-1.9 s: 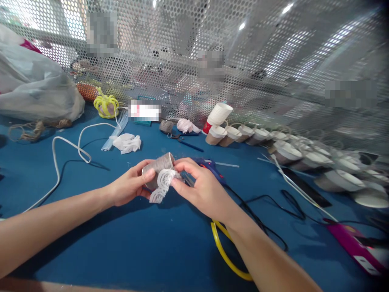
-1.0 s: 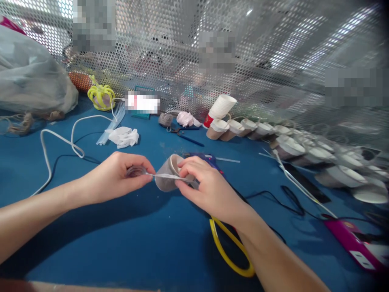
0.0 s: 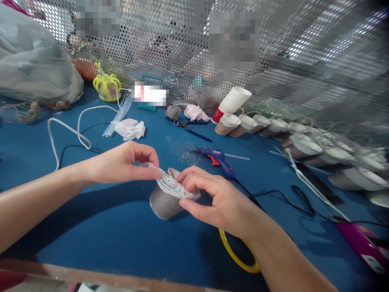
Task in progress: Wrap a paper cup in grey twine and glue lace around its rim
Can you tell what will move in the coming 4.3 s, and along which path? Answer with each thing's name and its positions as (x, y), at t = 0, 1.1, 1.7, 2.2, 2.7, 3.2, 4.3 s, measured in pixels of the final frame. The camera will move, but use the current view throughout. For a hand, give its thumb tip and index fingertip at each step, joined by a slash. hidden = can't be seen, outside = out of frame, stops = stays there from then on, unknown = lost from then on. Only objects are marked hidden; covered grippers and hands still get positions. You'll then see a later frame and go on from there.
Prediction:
paper cup wrapped in grey twine: (167, 197) (164, 211) (160, 224) (166, 185) (166, 175) (168, 181) (167, 175)
white lace strip: (170, 186) (171, 201) (169, 207) (178, 173) (178, 169) (178, 175) (177, 164)
left hand: (162, 174)/(155, 176) (163, 181)/(156, 182) (160, 186)/(151, 187) (166, 162)/(167, 163) (175, 191)/(164, 152) (172, 201)/(166, 150) (170, 167)/(172, 166)
right hand: (183, 201)/(190, 202) (181, 218)/(191, 217) (183, 233)/(196, 230) (182, 190)/(190, 194) (177, 180)/(177, 177) (176, 175)/(175, 176) (184, 168)/(182, 162)

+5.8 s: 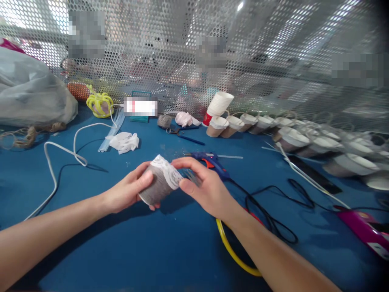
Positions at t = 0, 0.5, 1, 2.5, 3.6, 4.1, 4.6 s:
paper cup wrapped in grey twine: (158, 182) (159, 184) (160, 187) (159, 180) (153, 169) (149, 167) (150, 167)
white lace strip: (167, 171) (167, 177) (169, 180) (167, 190) (165, 175) (158, 173) (160, 181)
left hand: (155, 172)/(164, 171) (168, 203)/(157, 159) (168, 210)/(163, 160) (161, 201)/(156, 200) (158, 164)/(155, 164) (159, 171)/(149, 162) (160, 178)/(154, 158)
right hand: (179, 179)/(173, 168) (167, 184)/(166, 185) (168, 185)/(167, 187) (170, 183)/(169, 183) (164, 183)/(167, 190) (209, 149)/(210, 156) (212, 165)/(214, 161)

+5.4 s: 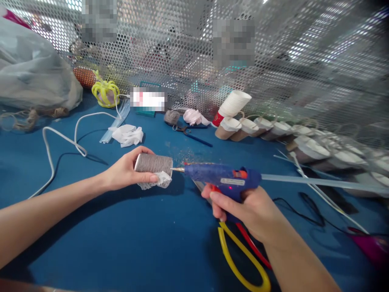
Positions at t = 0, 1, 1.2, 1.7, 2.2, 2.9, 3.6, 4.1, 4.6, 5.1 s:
paper cup wrapped in grey twine: (154, 165) (154, 163) (154, 163) (155, 166) (155, 165) (156, 169) (155, 167) (157, 173) stops
white lace strip: (159, 181) (162, 178) (162, 178) (162, 181) (162, 181) (163, 185) (163, 183) (164, 191) stops
blue hot glue gun: (222, 180) (225, 185) (225, 185) (227, 182) (224, 183) (228, 182) (228, 184) (230, 178) stops
left hand: (159, 177)/(153, 159) (159, 175)/(153, 158) (160, 175)/(152, 158) (160, 179)/(153, 160) (159, 178)/(154, 161) (159, 185)/(154, 159) (159, 184)/(154, 157) (157, 193)/(156, 159) stops
right hand: (207, 190)/(207, 195) (205, 192)/(231, 220) (206, 191)/(230, 220) (207, 188)/(226, 216) (205, 190)/(220, 214) (207, 189)/(208, 193) (209, 193)/(210, 199) (211, 187)/(211, 193) stops

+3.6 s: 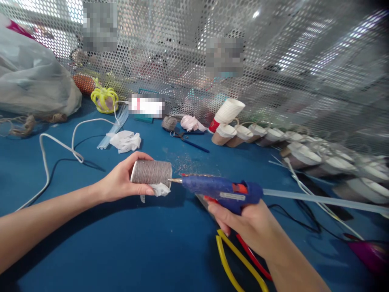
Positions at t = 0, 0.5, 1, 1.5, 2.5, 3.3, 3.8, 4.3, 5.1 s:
paper cup wrapped in grey twine: (152, 174) (154, 180) (155, 181) (154, 180) (154, 178) (155, 178) (153, 174) (156, 181) (156, 182)
white lace strip: (160, 190) (161, 198) (161, 200) (161, 199) (161, 197) (161, 195) (161, 190) (162, 199) (162, 199)
left hand: (156, 191)/(151, 163) (154, 201)/(153, 165) (153, 203)/(155, 166) (153, 200)/(155, 166) (154, 198)/(154, 164) (157, 198)/(153, 166) (156, 191)/(151, 165) (156, 203)/(155, 167) (155, 201)/(156, 166)
right hand: (205, 200)/(207, 206) (207, 195)/(208, 201) (208, 192)/(209, 202) (207, 193)/(210, 202) (209, 194)/(210, 202) (204, 198)/(207, 207) (203, 204)/(209, 217) (206, 195)/(211, 208) (207, 194)/(227, 222)

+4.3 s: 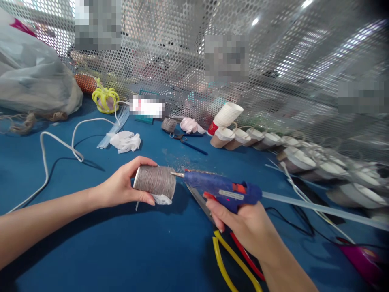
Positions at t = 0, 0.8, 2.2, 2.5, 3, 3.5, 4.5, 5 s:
paper cup wrapped in grey twine: (155, 182) (155, 182) (154, 174) (153, 173) (153, 173) (153, 172) (155, 182) (154, 178)
white lace strip: (161, 200) (161, 200) (161, 190) (160, 189) (161, 188) (161, 188) (162, 201) (161, 195)
left hand: (155, 203)/(155, 168) (153, 201)/(155, 167) (156, 192)/(151, 165) (156, 191)/(151, 164) (156, 189)/(151, 166) (156, 188)/(149, 165) (153, 206)/(153, 167) (155, 197)/(152, 165)
right hand: (204, 197)/(209, 209) (205, 195)/(224, 223) (201, 203)/(207, 214) (200, 201)/(205, 212) (204, 203)/(218, 223) (203, 204)/(221, 226) (206, 194)/(207, 201) (203, 199)/(206, 206)

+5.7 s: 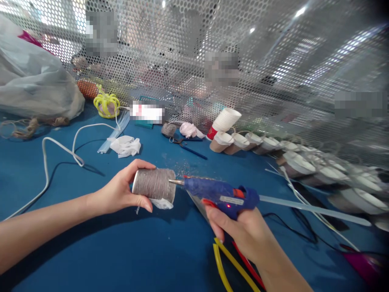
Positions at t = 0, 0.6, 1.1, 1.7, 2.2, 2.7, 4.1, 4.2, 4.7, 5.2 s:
paper cup wrapped in grey twine: (154, 186) (156, 190) (151, 174) (153, 183) (172, 176) (173, 179) (168, 187) (165, 188) (151, 203) (148, 206)
white lace strip: (161, 204) (163, 210) (155, 187) (157, 198) (170, 196) (178, 186) (166, 204) (162, 211) (152, 184) (151, 185)
blue hot glue gun: (222, 195) (217, 185) (216, 169) (214, 182) stops
left hand: (152, 208)/(152, 170) (152, 215)/(155, 173) (151, 183)/(147, 163) (157, 190)/(152, 173) (161, 200)/(153, 174) (161, 202)/(170, 199) (158, 209)/(167, 214) (158, 210)/(163, 216) (150, 162)/(143, 164) (148, 160)/(143, 165)
right hand: (203, 203)/(204, 211) (205, 192)/(203, 203) (215, 173)/(220, 186) (173, 202)/(170, 189) (183, 185)/(187, 189) (186, 181)/(189, 185) (178, 187)/(182, 192) (176, 191)/(180, 196) (164, 211)/(170, 216) (163, 215)/(171, 220)

